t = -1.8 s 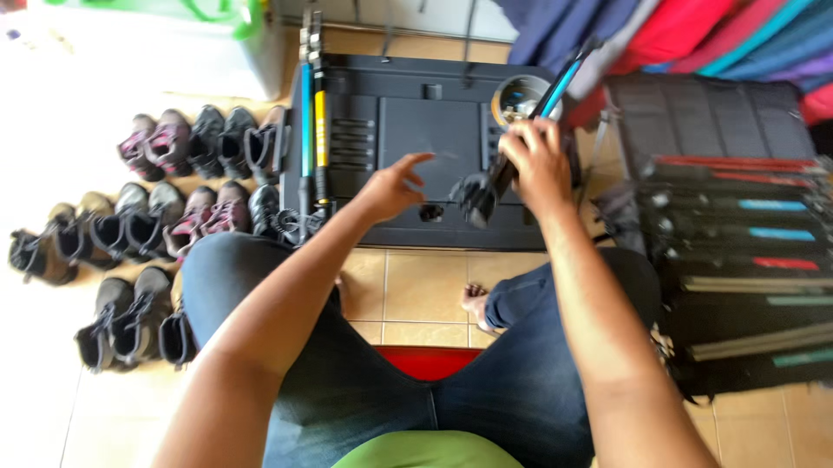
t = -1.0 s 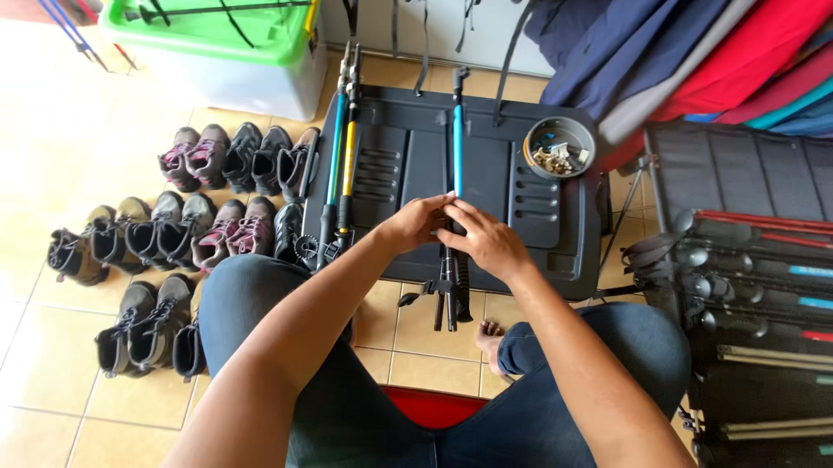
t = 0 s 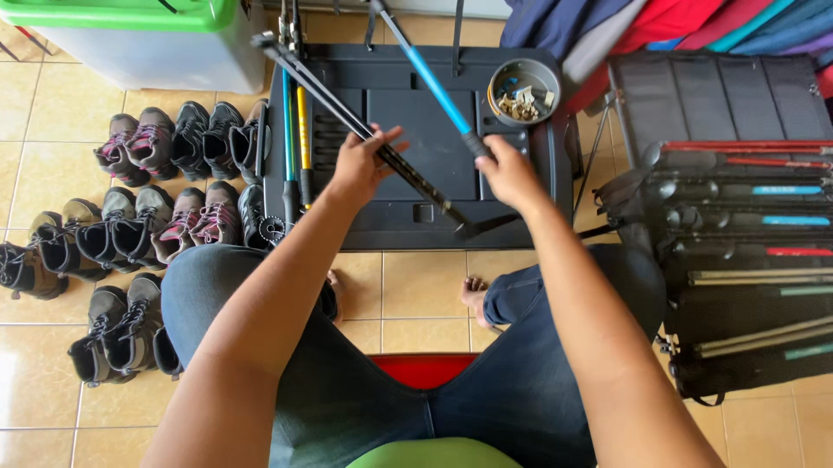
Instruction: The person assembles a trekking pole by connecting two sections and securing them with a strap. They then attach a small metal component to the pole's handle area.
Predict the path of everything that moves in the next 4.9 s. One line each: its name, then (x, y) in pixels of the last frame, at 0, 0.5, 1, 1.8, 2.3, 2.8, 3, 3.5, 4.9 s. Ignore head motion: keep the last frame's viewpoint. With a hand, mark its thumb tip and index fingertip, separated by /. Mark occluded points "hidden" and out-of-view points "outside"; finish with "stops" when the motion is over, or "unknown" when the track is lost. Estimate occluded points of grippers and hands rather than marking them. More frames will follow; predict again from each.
blue trekking pole handle section with black grip: (458, 120) (477, 168) (478, 178) (475, 184) (475, 184) (475, 184) (475, 184) (475, 184) (514, 151)
black trekking pole shaft section: (362, 133) (331, 124) (337, 118) (395, 161) (418, 170) (421, 172) (419, 173) (416, 173) (418, 166)
black trekking pole shaft section: (364, 127) (333, 120) (343, 114) (398, 134) (424, 136) (421, 139) (417, 140) (415, 147) (429, 143)
left hand: (381, 132)/(374, 126) (348, 121)/(342, 116) (369, 126)/(362, 117) (376, 158)/(358, 151) (359, 171)/(362, 168) (358, 180)/(367, 171) (358, 180)/(367, 170) (357, 180)/(365, 171) (370, 174)/(376, 162)
right hand: (478, 161)/(481, 143) (502, 177)/(492, 160) (489, 163)/(483, 157) (471, 179)/(482, 182) (493, 166)/(497, 160) (498, 161)/(494, 152) (493, 165)/(488, 154) (494, 161)/(488, 158) (519, 165)/(518, 150)

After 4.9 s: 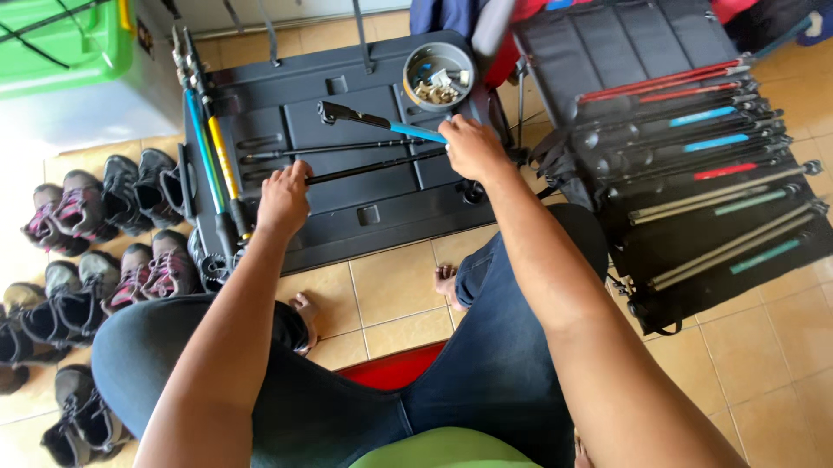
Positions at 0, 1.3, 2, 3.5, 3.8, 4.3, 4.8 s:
blue trekking pole handle section with black grip: (436, 135) (422, 178) (426, 165) (438, 153) (440, 158) (453, 167) (466, 161)
black trekking pole shaft section: (351, 172) (305, 206) (304, 200) (267, 197) (259, 199) (266, 201) (243, 208)
left hand: (305, 190)/(307, 176) (286, 214)/(282, 201) (325, 204)/(326, 191) (336, 187)/(328, 179) (328, 184)/(326, 170) (349, 189)/(346, 182) (331, 183)/(338, 172)
right hand: (448, 148)/(443, 133) (430, 181)/(424, 170) (432, 172)/(429, 160) (453, 160)/(448, 144) (454, 164)/(451, 151) (392, 199)/(391, 179) (410, 172)/(404, 165)

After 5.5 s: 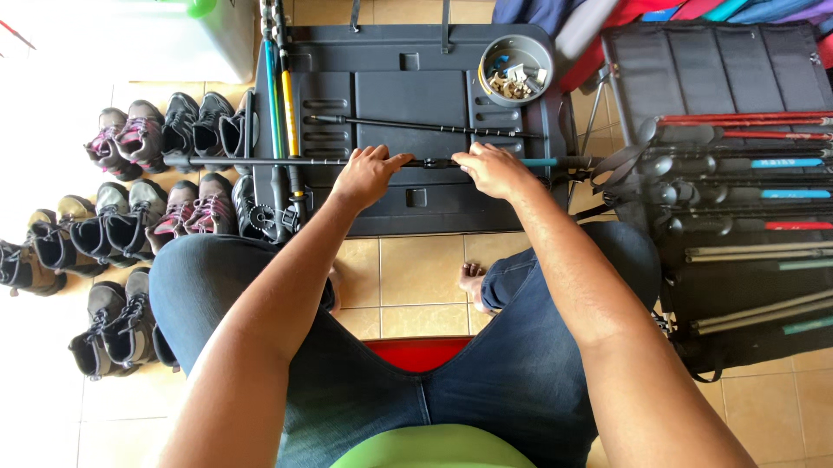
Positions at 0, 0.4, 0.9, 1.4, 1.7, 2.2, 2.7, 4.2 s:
blue trekking pole handle section with black grip: (531, 162) (523, 167) (528, 164) (519, 166) (520, 163) (515, 171) (528, 167) (520, 164)
black trekking pole shaft section: (293, 161) (285, 172) (308, 174) (316, 177) (325, 168) (345, 166) (365, 162) (404, 164)
left hand: (399, 169)/(408, 159) (408, 177)/(415, 166) (395, 177)/(392, 164) (408, 181)/(407, 165) (393, 177)/(392, 164) (405, 177)/(404, 167) (392, 170)/(387, 161) (403, 174)/(403, 162)
right hand: (463, 169)/(456, 165) (454, 175)/(447, 170) (463, 172)/(456, 167) (447, 175)/(439, 168) (455, 172)/(447, 165) (448, 172)/(434, 165) (461, 174)/(461, 159) (454, 174)/(453, 165)

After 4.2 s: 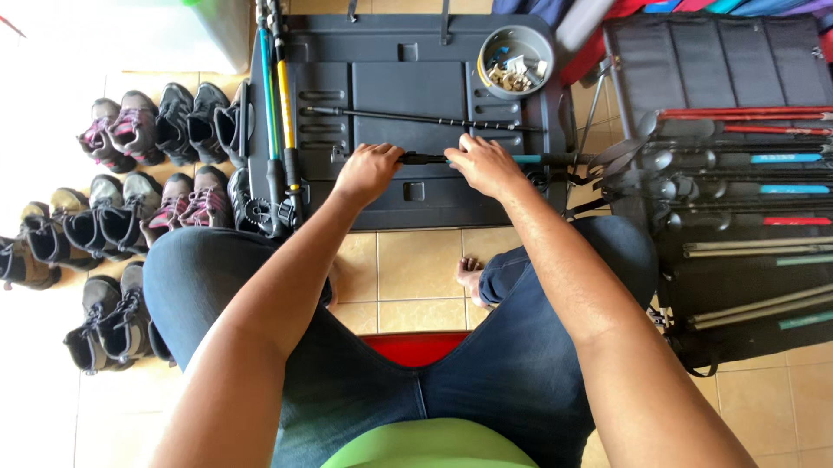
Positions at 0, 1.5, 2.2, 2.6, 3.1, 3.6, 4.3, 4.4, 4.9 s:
blue trekking pole handle section with black grip: (518, 159) (516, 158) (514, 160) (508, 159) (506, 159) (505, 160) (478, 163) stops
left hand: (400, 167)/(400, 156) (398, 173)/(401, 159) (397, 175)/(400, 160) (388, 169)/(391, 154) (386, 169)/(387, 160) (387, 170)/(389, 158) (378, 173)/(382, 161) (375, 172)/(381, 163) (376, 161)/(370, 164)
right hand: (451, 168)/(450, 159) (451, 169)/(449, 165) (449, 169)/(448, 164) (450, 166)/(445, 161) (454, 166)/(445, 162) (463, 150)/(463, 139) (502, 145)/(495, 142) (503, 144)/(496, 140) (513, 144)/(502, 134)

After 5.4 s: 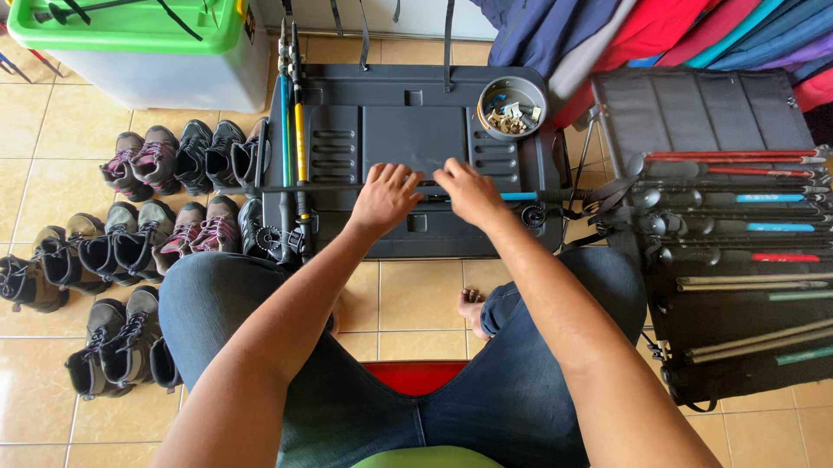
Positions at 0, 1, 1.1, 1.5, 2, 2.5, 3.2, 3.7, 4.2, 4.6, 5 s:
blue trekking pole handle section with black grip: (510, 196) (503, 195) (507, 190) (515, 186) (522, 184) (521, 183) (521, 186) (521, 187) (516, 184) (524, 184) (515, 188)
black trekking pole shaft section: (364, 187) (283, 186) (279, 181) (277, 184) (281, 177) (275, 173) (286, 183) (284, 180) (302, 192) (341, 193) (340, 187)
left hand: (419, 196)/(418, 178) (377, 183)/(387, 178) (373, 183)/(383, 176) (359, 183)/(384, 169) (357, 183)/(385, 170) (359, 182)/(386, 172) (368, 188)/(393, 180) (377, 186)/(392, 181) (400, 192)/(405, 176) (375, 189)/(373, 188) (400, 190)/(394, 186)
right hand: (454, 187)/(440, 182) (446, 203)/(437, 195) (454, 194)/(440, 188) (471, 187)/(449, 183) (477, 183)/(454, 179) (476, 183)/(452, 180) (476, 188)/(454, 184) (476, 189)/(451, 184) (468, 189)/(446, 185) (480, 189)/(457, 185) (466, 191)/(445, 186)

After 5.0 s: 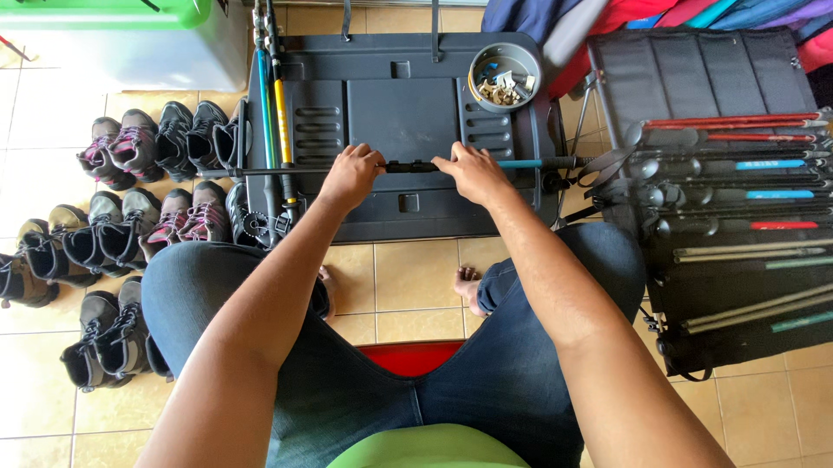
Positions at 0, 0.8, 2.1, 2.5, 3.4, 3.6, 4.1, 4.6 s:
blue trekking pole handle section with black grip: (508, 164) (504, 168) (511, 166) (498, 167) (495, 174) stops
black trekking pole shaft section: (325, 169) (367, 168) (367, 166) (375, 174) (375, 181) stops
left hand: (388, 170)/(381, 166) (384, 175)/(379, 169) (357, 175)/(353, 167) (375, 183)/(371, 177) (377, 188)/(377, 180) stops
right hand: (457, 169)/(435, 164) (452, 171)/(430, 166) (462, 169)/(438, 163) (448, 175)/(425, 167) (430, 185)/(423, 178) (449, 159)/(452, 155) (507, 94)/(498, 82) (510, 89)/(510, 85)

